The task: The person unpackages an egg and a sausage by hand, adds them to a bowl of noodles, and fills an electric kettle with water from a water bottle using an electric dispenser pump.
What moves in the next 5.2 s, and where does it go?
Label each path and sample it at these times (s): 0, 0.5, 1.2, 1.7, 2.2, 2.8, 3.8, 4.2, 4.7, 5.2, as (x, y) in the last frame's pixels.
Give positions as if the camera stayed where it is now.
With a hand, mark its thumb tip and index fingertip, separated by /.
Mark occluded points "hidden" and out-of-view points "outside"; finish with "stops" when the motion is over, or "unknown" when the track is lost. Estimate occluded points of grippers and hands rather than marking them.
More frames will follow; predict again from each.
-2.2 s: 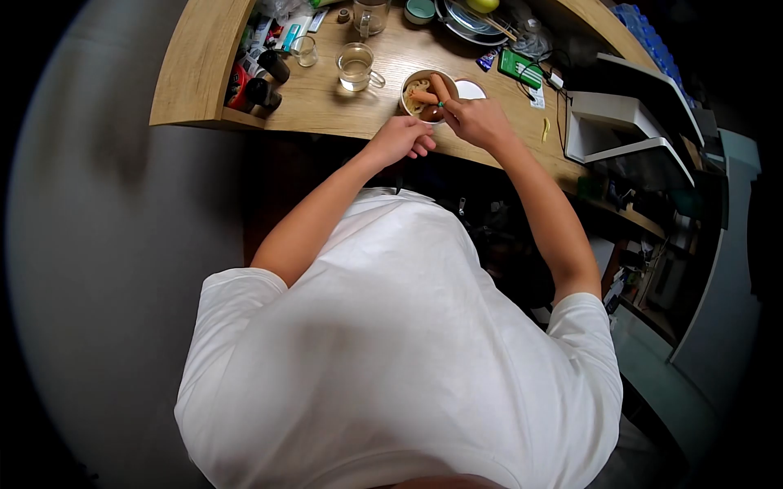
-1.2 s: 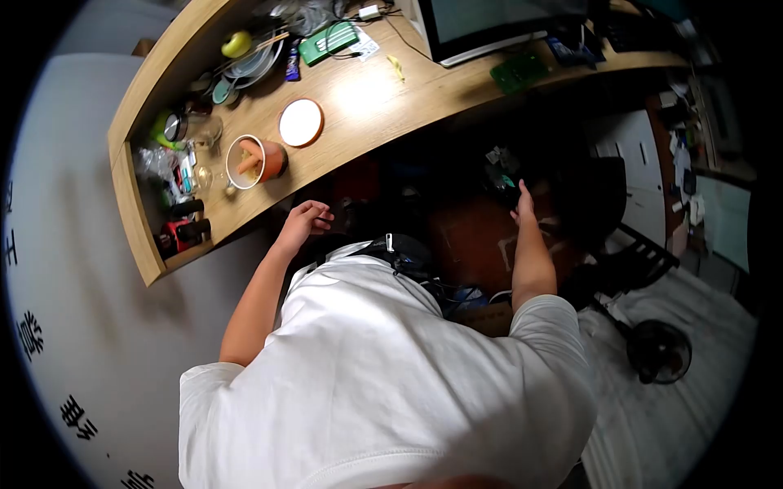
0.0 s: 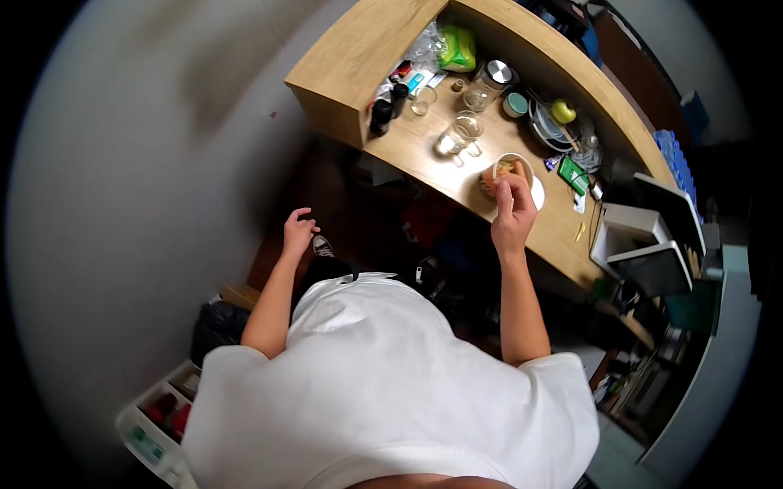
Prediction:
left hand: (313, 221)/(309, 211) (260, 95)/(262, 87) outside outside outside outside outside outside outside outside
right hand: (498, 182)/(495, 185) (338, 67)/(353, 55) (328, 45)/(354, 33) (349, 22)/(376, 19) (369, 28)/(379, 33) outside outside outside outside outside

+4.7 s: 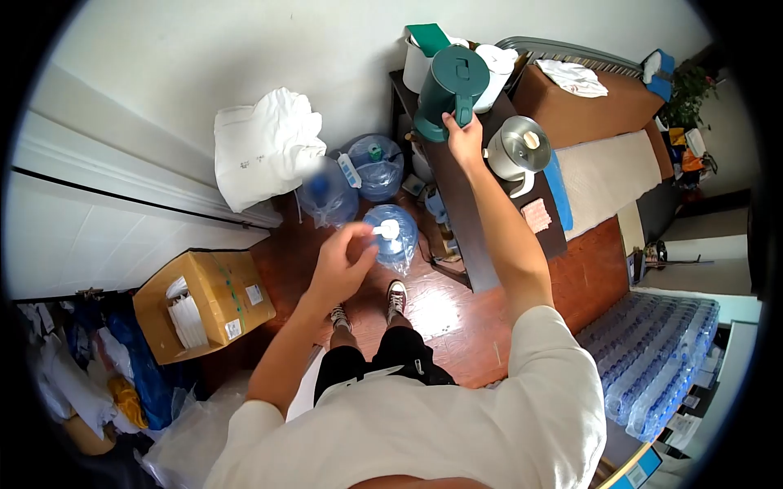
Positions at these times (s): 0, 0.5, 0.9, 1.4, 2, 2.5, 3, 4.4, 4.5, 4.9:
dark green electric kettle: (450, 90) (364, 211) (326, 245) (329, 254) (341, 237) (338, 237) (351, 227) stops
left hand: (373, 247)/(373, 231) (364, 271)/(338, 219) (325, 286)/(309, 276) (345, 308)/(341, 303) (351, 272)/(343, 267) (346, 263)/(338, 260) (351, 253)/(344, 247) (356, 254)/(348, 249) (356, 255)/(347, 250) (354, 256)/(339, 244)
right hand: (447, 114)/(453, 118) (336, 288)/(341, 271) (315, 306)/(316, 292) (333, 302)/(330, 296) (345, 280)/(340, 274) (343, 273)/(347, 259) (351, 277)/(352, 265) (356, 249)/(375, 228) (353, 248)/(372, 225) (349, 249)/(366, 226)

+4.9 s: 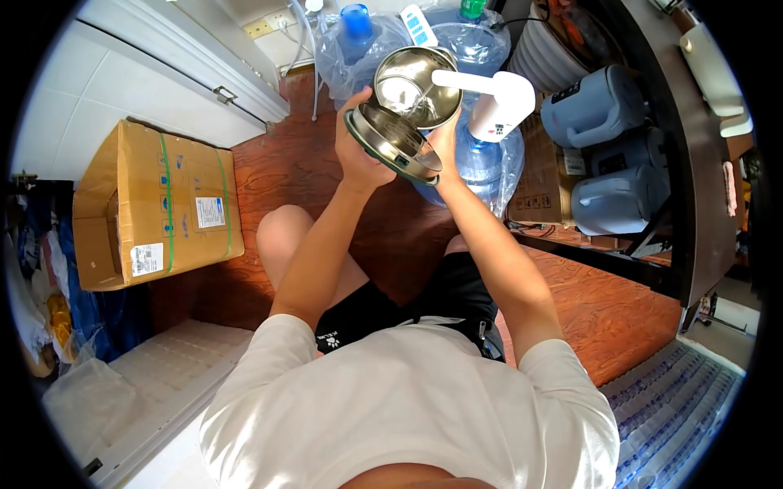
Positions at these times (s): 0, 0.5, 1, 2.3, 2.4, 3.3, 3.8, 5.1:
dark green electric kettle: (411, 97) (401, 91) (404, 92) (393, 94) stops
left hand: (404, 135)/(373, 99) (394, 128)/(374, 106) (400, 130)/(383, 112) (390, 132)/(368, 122) (390, 131)/(368, 122) (393, 135)/(367, 128) (389, 136)/(368, 106) (389, 134)/(361, 130)
right hand: (392, 127)/(449, 83) (380, 130)/(424, 81) (390, 122)/(429, 74) (378, 123)/(419, 76) stops

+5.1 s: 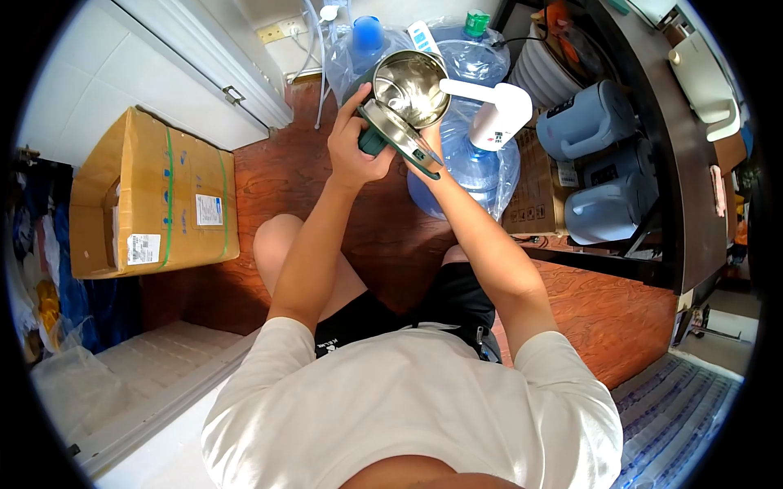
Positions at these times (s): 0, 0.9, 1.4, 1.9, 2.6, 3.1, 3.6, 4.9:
left hand: (398, 134)/(373, 129) (391, 131)/(384, 109) (389, 132)/(383, 111) (390, 133)/(382, 109) (397, 134)/(374, 128) stops
right hand: (385, 134)/(430, 88) (384, 133)/(429, 91) (390, 120)/(416, 90) (382, 129)/(421, 93) (389, 127)/(431, 93) (392, 123)/(416, 94) (393, 127)/(408, 101) (386, 131)/(424, 96)

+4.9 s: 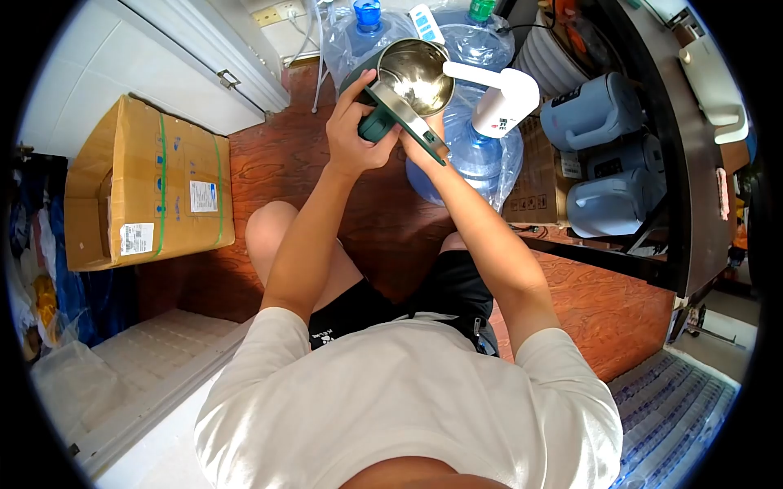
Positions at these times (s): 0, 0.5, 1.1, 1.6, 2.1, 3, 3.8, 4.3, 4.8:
left hand: (399, 120)/(379, 112) (399, 120)/(377, 112) (398, 118)/(377, 112) (400, 117)/(379, 111) (394, 117)/(385, 89) (395, 116)/(376, 111) stops

